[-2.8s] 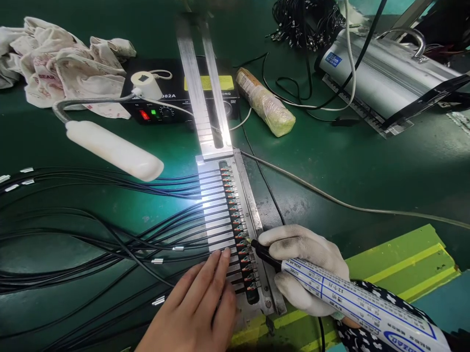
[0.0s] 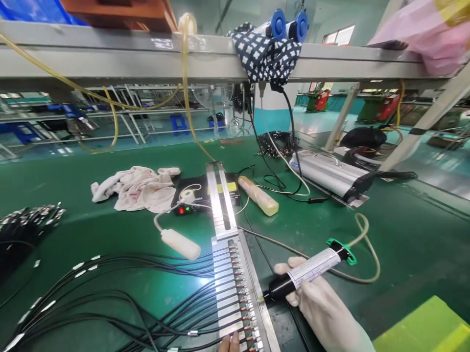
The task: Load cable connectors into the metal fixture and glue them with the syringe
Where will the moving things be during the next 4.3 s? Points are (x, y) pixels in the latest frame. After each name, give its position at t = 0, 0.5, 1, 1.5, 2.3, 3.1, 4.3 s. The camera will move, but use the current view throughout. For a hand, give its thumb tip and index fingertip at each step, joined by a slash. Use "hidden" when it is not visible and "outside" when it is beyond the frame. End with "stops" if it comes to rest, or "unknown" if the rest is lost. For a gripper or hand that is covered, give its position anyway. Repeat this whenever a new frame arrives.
glue syringe with white label: (308, 271) (320, 282) (335, 317) (333, 319) (332, 319) (309, 276) (254, 178)
right hand: (303, 281)/(292, 263) (297, 291)/(293, 276) (290, 324)/(287, 302) (289, 329)/(285, 304) (289, 327)/(285, 305) (299, 280)/(289, 269) (248, 171)/(242, 176)

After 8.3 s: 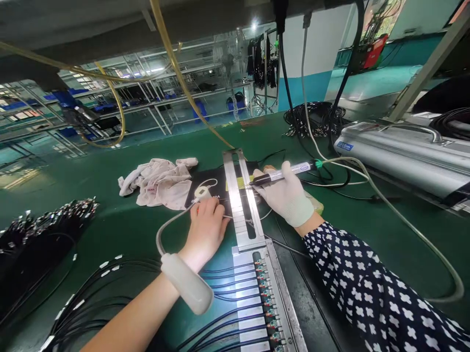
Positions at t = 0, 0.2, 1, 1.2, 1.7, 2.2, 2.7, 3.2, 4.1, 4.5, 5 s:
left hand: (226, 217)/(222, 214) (224, 233)/(224, 226) (227, 213)/(227, 228) (228, 213)/(230, 229) (228, 216)/(225, 197) (228, 216)/(224, 196) (226, 212)/(229, 227) (230, 211)/(229, 225) (229, 214)/(228, 195) (229, 215)/(227, 198) (220, 232)/(218, 225)

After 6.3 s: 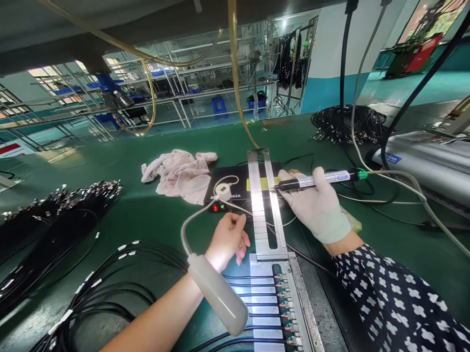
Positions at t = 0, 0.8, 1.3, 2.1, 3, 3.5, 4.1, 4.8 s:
glue syringe with white label: (319, 180) (318, 180) (317, 179) (322, 178) (363, 189) (327, 173) (277, 198) (279, 196)
slotted metal connector fixture: (275, 284) (275, 284) (275, 284) (276, 280) (309, 300) stops
left hand: (245, 214)/(244, 222) (243, 221)/(241, 202) (247, 218)/(241, 196) (268, 240)/(250, 255) (253, 220)/(253, 229) (251, 214)/(257, 223) (249, 212)/(255, 221) (251, 218)/(245, 210)
right hand: (319, 166)/(301, 175) (317, 166)/(300, 172) (318, 167)/(301, 174) (321, 165)/(308, 176) (388, 170)/(350, 181) (322, 158)/(301, 155) (272, 196)/(256, 187) (269, 193)/(258, 182)

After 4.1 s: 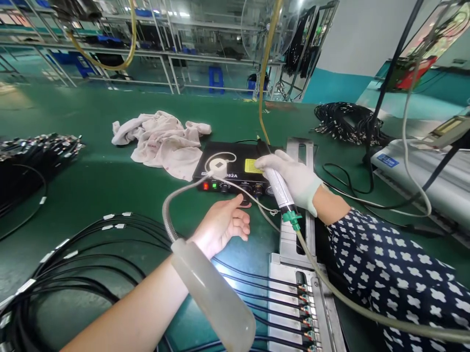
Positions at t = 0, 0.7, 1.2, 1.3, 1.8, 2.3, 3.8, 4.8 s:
glue syringe with white label: (278, 184) (280, 182) (277, 182) (278, 181) (284, 179) (440, 255) outside hidden
slotted metal connector fixture: (297, 289) (297, 289) (297, 289) (297, 289) (297, 289) (293, 292) (260, 279) (263, 282)
left hand: (244, 196)/(248, 206) (246, 203)/(238, 193) (241, 200)/(240, 179) (241, 200)/(240, 180) (238, 216)/(238, 200) (286, 238)/(280, 246) (251, 230)/(243, 228) (235, 223)/(236, 234)
right hand: (272, 182)/(257, 169) (269, 178)/(259, 164) (269, 178)/(259, 164) (270, 178)/(259, 164) (272, 175)/(264, 159) (389, 218)/(412, 198) outside outside

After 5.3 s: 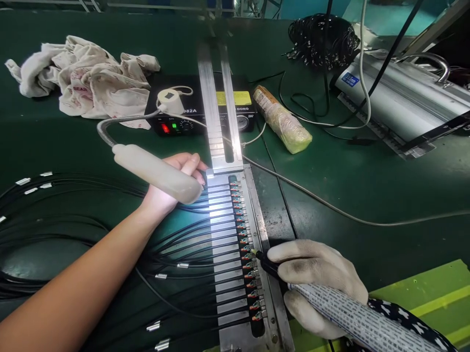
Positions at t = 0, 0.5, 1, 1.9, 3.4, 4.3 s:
glue syringe with white label: (352, 315) (358, 320) (357, 316) (363, 336) (361, 326) (364, 329)
right hand: (287, 290)/(288, 277) (293, 289)/(290, 281) (291, 286)/(288, 277) (299, 295)/(294, 290) (298, 287)/(294, 281) (301, 288)/(298, 285)

